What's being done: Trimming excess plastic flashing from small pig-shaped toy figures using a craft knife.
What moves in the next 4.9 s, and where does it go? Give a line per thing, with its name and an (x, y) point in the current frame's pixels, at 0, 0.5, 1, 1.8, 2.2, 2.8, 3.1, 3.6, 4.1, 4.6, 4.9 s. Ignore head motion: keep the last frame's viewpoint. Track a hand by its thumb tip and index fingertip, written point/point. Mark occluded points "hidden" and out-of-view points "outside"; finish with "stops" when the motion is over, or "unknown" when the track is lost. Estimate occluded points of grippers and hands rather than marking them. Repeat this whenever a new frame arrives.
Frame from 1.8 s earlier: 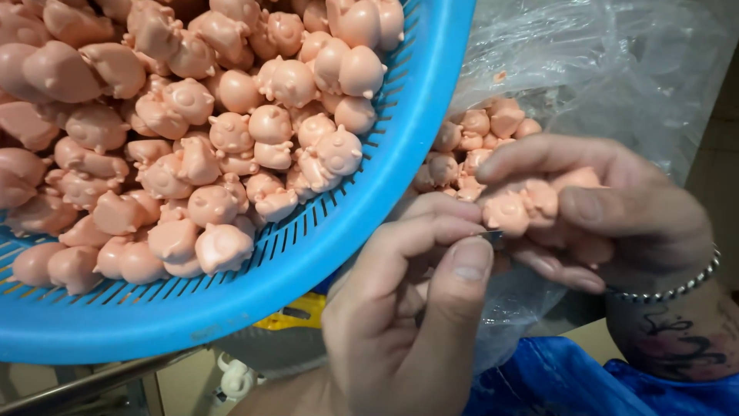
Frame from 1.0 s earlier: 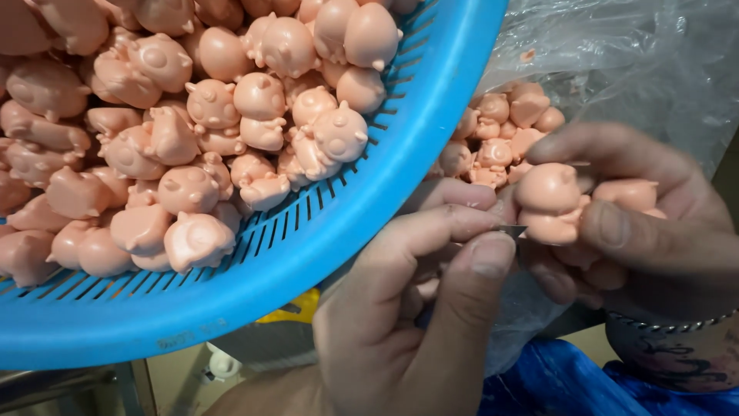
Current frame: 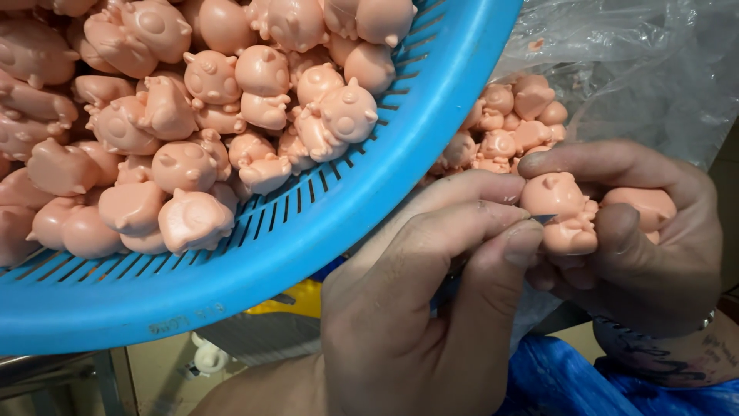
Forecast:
craft knife: (540, 220) (547, 222) (553, 226) (555, 225) (551, 229) (550, 236) (558, 239) (571, 254) (566, 245) (562, 239) (560, 235)
pink toy pig figure: (560, 211) (563, 214) (564, 218) (565, 214) (560, 215) (557, 218) (557, 215) (585, 208) (593, 224) (634, 195) (609, 216)
handful of pink toy pigs: (635, 215) (641, 218) (646, 218) (648, 212) (646, 214) (645, 214) (647, 212) (676, 211) (697, 236) (723, 215) (716, 213)
left hand: (530, 238)/(520, 218) (542, 245)/(536, 220) (547, 247)/(546, 223) (543, 248)/(539, 223) (542, 250)/(542, 226) (541, 254)/(540, 239) (542, 253)/(551, 247) (539, 255)/(525, 222) (545, 294)/(526, 227) (523, 275)/(515, 239) (533, 263)/(540, 230)
right hand: (619, 215)/(543, 161) (620, 218)/(546, 165) (618, 220)/(540, 172) (620, 215)/(539, 167) (613, 218)/(539, 170) (600, 223)/(538, 174) (600, 221)/(543, 171) (626, 235)/(592, 142) (629, 253)/(629, 157) (637, 252)/(655, 116) (606, 270)/(668, 165)

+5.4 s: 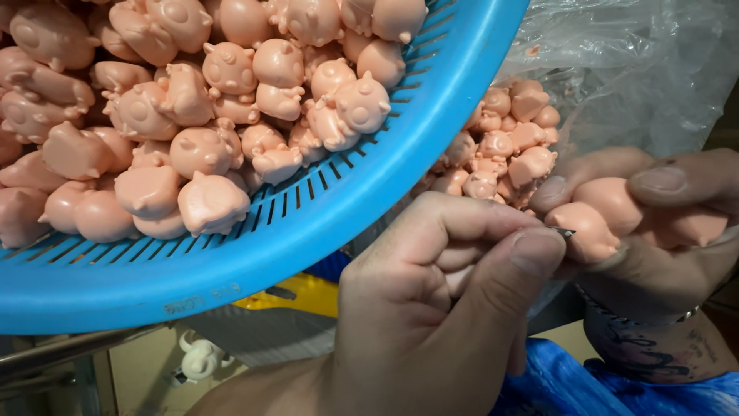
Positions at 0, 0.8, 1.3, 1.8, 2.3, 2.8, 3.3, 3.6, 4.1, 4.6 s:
craft knife: (563, 232) (567, 242) (566, 241) (578, 250) (576, 252) (573, 249) (593, 265) (574, 249) (577, 250) (561, 245)
pink toy pig figure: (593, 218) (591, 220) (586, 215) (589, 217) (586, 220) (582, 215) (577, 214) (574, 212) (572, 210) (591, 216)
handful of pink toy pigs: (687, 225) (680, 228) (674, 224) (677, 228) (677, 230) (674, 226) (668, 224) (666, 222) (664, 219) (695, 232)
left hand: (532, 254)/(531, 244) (538, 264)/(539, 258) (537, 261)/(538, 253) (551, 265)/(549, 261) (551, 265)/(551, 266) (546, 262)/(542, 261) (569, 279)/(570, 279) (551, 261)/(547, 251) (553, 263)/(551, 256) (540, 267)/(538, 252)
right hand: (594, 255)/(657, 178) (589, 253)/(654, 183) (584, 253)/(642, 180) (579, 251)/(642, 186) (584, 252)/(642, 189) (584, 251)/(635, 182) (571, 240)/(621, 186) (580, 247)/(615, 181) (575, 242)/(611, 182) (581, 257)/(667, 187)

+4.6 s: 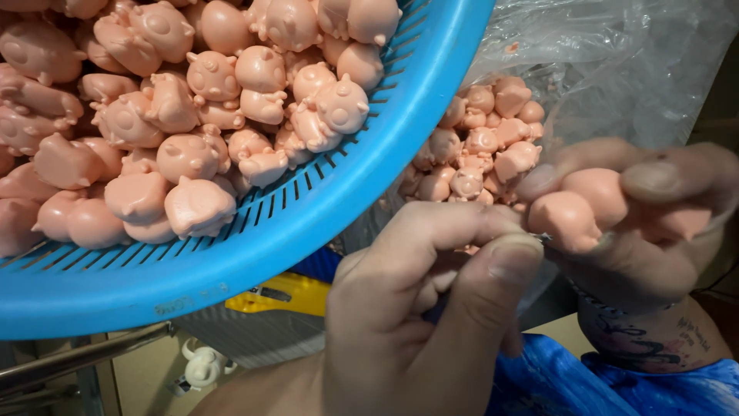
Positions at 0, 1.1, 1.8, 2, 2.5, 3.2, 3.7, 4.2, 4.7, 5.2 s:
craft knife: (540, 237) hidden (607, 281) (604, 282) (599, 277) (583, 268) (589, 267) (596, 278) (596, 269) (596, 270)
pink toy pig figure: (577, 208) (609, 224) (612, 245) (613, 249) (602, 252) (590, 248) (581, 231) (594, 245) (589, 244) (587, 239)
handful of pink toy pigs: (678, 221) (698, 236) (678, 231) (683, 235) (677, 237) (665, 233) (664, 222) (678, 233) (672, 230) (671, 227)
left hand: (520, 258)/(520, 244) (543, 261)/(536, 238) (593, 273)/(607, 264) (594, 278)/(603, 269) (580, 283)/(594, 273) (571, 273)/(582, 261) (574, 299)/(582, 266) (587, 291)/(593, 277) (584, 289)/(591, 266) (573, 286)/(594, 266)
right hand: (570, 249)/(648, 177) (590, 245)/(653, 170) (633, 259)/(602, 192) (637, 261)/(597, 202) (621, 260)/(585, 208) (614, 258)/(567, 200) (618, 245)/(568, 180) (623, 255)/(579, 195) (615, 250)/(575, 192) (617, 246)/(575, 186)

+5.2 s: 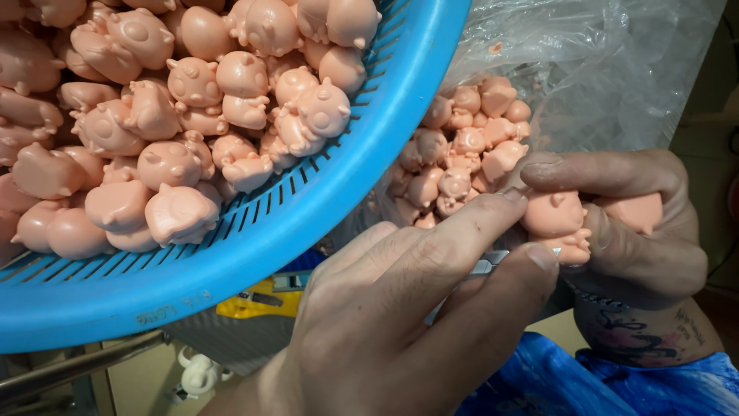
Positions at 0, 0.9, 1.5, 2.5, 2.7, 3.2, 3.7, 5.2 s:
craft knife: (553, 251) (546, 241) (547, 242) (546, 234) (543, 229) hidden hidden (511, 220)
pink toy pig figure: (558, 226) (557, 219) (555, 225) (550, 209) (546, 214) (545, 211) (532, 200) (534, 201)
handful of pink toy pigs: (634, 211) (638, 220) (637, 217) (626, 193) (626, 204) (616, 190) (618, 195) (610, 226)
left hand: (534, 268)/(550, 246) (539, 271)/(543, 240) (536, 259)/(532, 237) (524, 257)/(520, 228) (531, 257)/(530, 234) (535, 293)/(544, 255) (561, 277)/(557, 271) (499, 243)/(488, 216)
right hand: (585, 232)/(545, 176) (576, 229)/(551, 172) (573, 232)/(541, 173) (582, 237)/(577, 169) (573, 238)/(578, 179) (583, 214)/(560, 162) (569, 205)/(536, 175) (528, 230)/(531, 167)

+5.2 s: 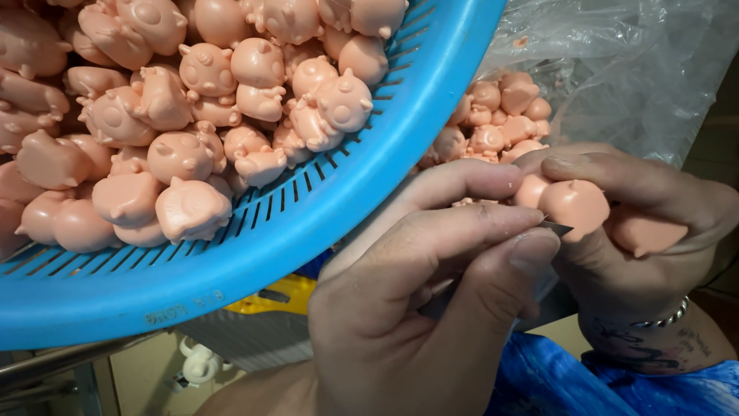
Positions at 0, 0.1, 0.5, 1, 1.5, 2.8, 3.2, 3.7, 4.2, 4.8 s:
craft knife: (557, 228) (556, 227) (550, 223) (554, 233) (553, 228) (556, 233) (543, 226) (540, 228) (526, 219) (550, 230)
pink toy pig figure: (563, 205) (563, 205) (563, 207) (561, 201) (562, 204) (560, 203) (554, 195) (559, 203) (489, 82) (489, 82)
handful of pink toy pigs: (647, 233) (646, 233) (644, 239) (642, 233) (643, 237) (644, 239) (644, 232) (649, 230) (645, 188) (632, 185)
left hand: (540, 252)/(530, 223) (539, 250)/(530, 221) (536, 242)/(527, 215) (549, 258)/(542, 229) (544, 246)/(531, 222) (546, 257)/(536, 230) (528, 248)/(520, 221) (522, 245)/(504, 223) (501, 238)/(484, 217) (529, 246)/(520, 220)
right hand: (556, 235)/(561, 168) (553, 233)/(561, 169) (546, 228)/(560, 171) (547, 219)/(560, 163) (543, 224)/(551, 168) (545, 222)/(550, 166) (543, 223)/(543, 173) (551, 244)/(554, 177) (666, 178)/(624, 157) (677, 121)/(574, 83)

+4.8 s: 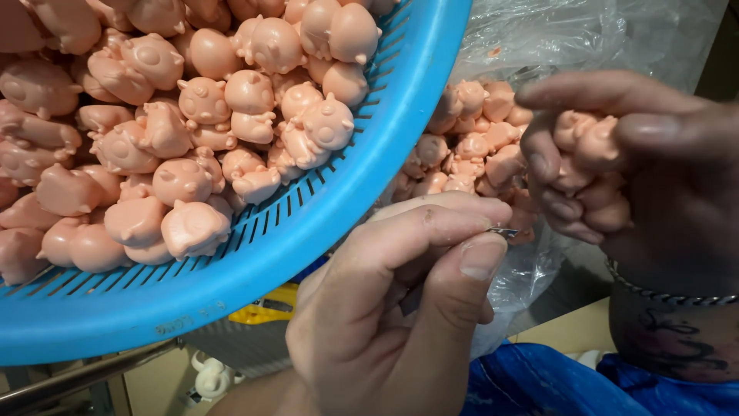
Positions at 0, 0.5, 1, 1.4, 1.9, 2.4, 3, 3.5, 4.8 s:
craft knife: (502, 232) (499, 227) (501, 239) (510, 248) (517, 249) (524, 250) (510, 236) (485, 220) (488, 229)
handful of pink toy pigs: (591, 185) (608, 186) (591, 194) (582, 201) (588, 198) (599, 206) (580, 220) hidden hidden
pink toy pig figure: (591, 140) (551, 190) (546, 201) (545, 209) (551, 211) (552, 221) (539, 227) (534, 218) (532, 226)
left hand: (485, 248)/(476, 225) (481, 249)/(469, 225) (488, 259)/(473, 234) (493, 267)/(482, 245) (515, 276)/(500, 257) (514, 276)/(496, 252) (494, 252)/(479, 231) (463, 240)/(456, 217) (468, 246)/(455, 222)
right hand: (624, 123)/(530, 93) (577, 222)/(550, 136) (564, 244)/(553, 154) (556, 248)/(541, 173) (575, 248)/(531, 172) (581, 277)/(560, 179) (543, 276)/(540, 177) (543, 254)/(528, 185) (531, 262)/(530, 200)

